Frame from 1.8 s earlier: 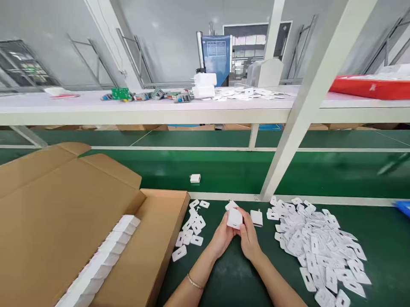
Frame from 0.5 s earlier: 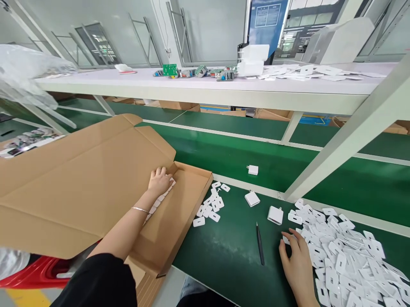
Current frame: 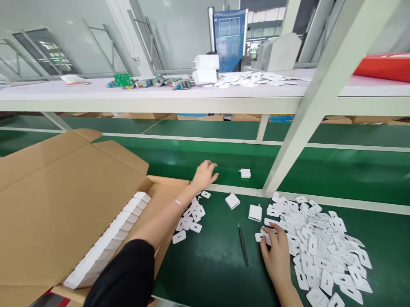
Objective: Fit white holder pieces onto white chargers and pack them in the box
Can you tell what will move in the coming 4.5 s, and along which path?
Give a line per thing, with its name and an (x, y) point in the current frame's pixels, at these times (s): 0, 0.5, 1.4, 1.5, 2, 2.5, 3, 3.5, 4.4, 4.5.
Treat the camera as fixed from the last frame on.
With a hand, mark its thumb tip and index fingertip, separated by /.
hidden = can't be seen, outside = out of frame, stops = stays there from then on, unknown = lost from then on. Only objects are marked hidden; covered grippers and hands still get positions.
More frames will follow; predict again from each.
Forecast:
white charger: (245, 173) (246, 172) (198, 236) (195, 239) (225, 241) (220, 246) (226, 243) stops
white slotted holder piece: hidden hidden (267, 236) (269, 237) (235, 244) (221, 249) (225, 253) (227, 253) (226, 244) (226, 244)
left hand: (215, 173)/(216, 165) (248, 176)/(245, 168) (208, 235)/(202, 218) (207, 236)/(200, 223) (220, 246)/(229, 233) (214, 246)/(224, 240) (218, 248)/(232, 235) (221, 246)/(233, 240) (221, 235)/(231, 237) (221, 236)/(230, 239)
right hand: (265, 235)/(262, 229) (263, 243)/(257, 231) (264, 235)/(265, 228) (263, 233)/(266, 227) (241, 249)/(240, 239) (236, 243)/(226, 231) (231, 246)/(228, 236) (229, 243)/(227, 237) (228, 235)/(227, 240) (228, 235)/(227, 241)

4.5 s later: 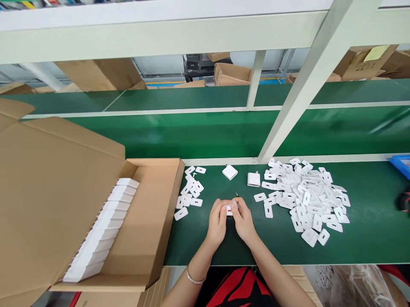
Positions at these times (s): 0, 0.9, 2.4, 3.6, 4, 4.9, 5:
white charger: (231, 208) (228, 212) (133, 173) (133, 180) stops
white charger: (229, 172) (229, 172) (229, 172) (234, 171) (230, 176) (212, 218) (213, 218)
white slotted holder piece: (259, 197) (259, 197) (259, 197) (259, 197) (254, 204) (254, 196) (254, 195)
left hand: (225, 205)/(233, 205) (222, 208)/(231, 208) (139, 171)/(137, 165) (233, 175)/(233, 165) (223, 174)/(231, 169) (196, 210)/(222, 205) (197, 209)/(223, 204)
right hand: (231, 203)/(230, 207) (231, 207)/(228, 209) (227, 213)/(225, 203) (263, 201)/(261, 194) (255, 196)/(255, 196) (256, 197)/(256, 200) (258, 195)/(257, 199)

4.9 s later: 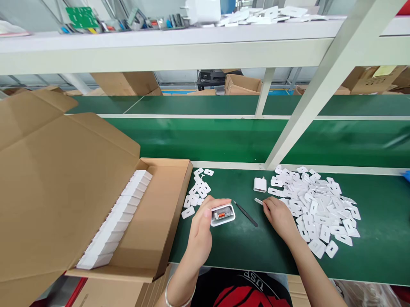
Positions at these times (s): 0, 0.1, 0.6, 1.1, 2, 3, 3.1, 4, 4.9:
white charger: (222, 215) (223, 215) (232, 213) (233, 217) (237, 213) (237, 213) (236, 212) (158, 168) (153, 173)
white slotted holder piece: (259, 201) (260, 200) (234, 221) (234, 222) (236, 219) (235, 220) (234, 218) hidden hidden
left hand: (207, 206)/(231, 205) (208, 206)/(231, 204) (220, 213)/(235, 206) (222, 216)/(238, 209) (230, 213)/(240, 208) (228, 214)/(238, 209) (222, 211)/(235, 203) (162, 169)/(160, 164) (240, 180)/(243, 167)
right hand: (262, 202)/(261, 206) (264, 201)/(263, 205) (236, 218)/(244, 230) (234, 215)/(237, 211) (242, 212)/(234, 208) (235, 214)/(233, 208) (234, 215)/(232, 209) (273, 215)/(272, 210) (274, 218)/(273, 212)

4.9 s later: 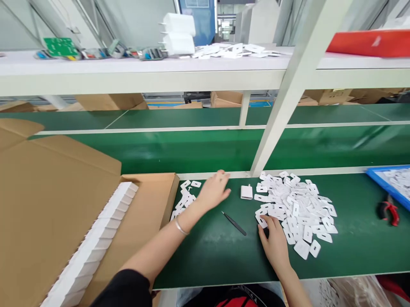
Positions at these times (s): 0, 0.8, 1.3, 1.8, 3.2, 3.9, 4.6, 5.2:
white charger: (247, 192) (237, 225) (230, 242) (218, 232) (220, 250) (220, 250) (223, 247) (215, 233)
white slotted holder piece: (261, 221) (264, 226) (252, 235) (246, 209) (246, 211) (246, 211) (246, 211) hidden
black tweezers: (234, 223) (234, 223) (234, 223) (234, 223) (262, 238) (259, 237) (263, 246) (230, 203)
left hand: (226, 188)/(229, 175) (229, 217)/(243, 217) (220, 233)/(237, 232) (210, 221)/(224, 226) (235, 256)/(226, 248) (235, 257)/(225, 251) (235, 256)/(229, 238) (223, 241)/(222, 226)
right hand: (261, 223)/(260, 217) (262, 232)/(260, 226) (256, 241)/(250, 236) (243, 211)/(241, 210) (245, 237)/(243, 246) (243, 236)/(241, 245) (240, 242)/(238, 253) (244, 208)/(234, 202)

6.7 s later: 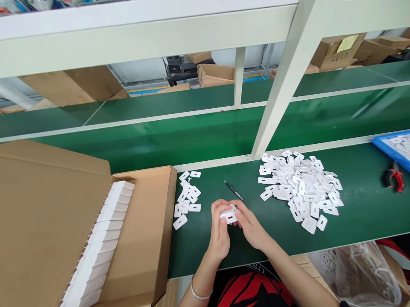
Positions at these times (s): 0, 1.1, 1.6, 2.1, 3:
white charger: (229, 215) (230, 216) (227, 214) (146, 183) (135, 176)
left hand: (222, 216)/(231, 209) (225, 213)/(235, 213) (219, 207)/(229, 204) (151, 185)/(140, 181) (141, 174)/(113, 174)
right hand: (234, 208)/(226, 208) (233, 214)/(229, 212) (231, 219)/(225, 204) (237, 220)/(232, 214) (237, 218)/(233, 216)

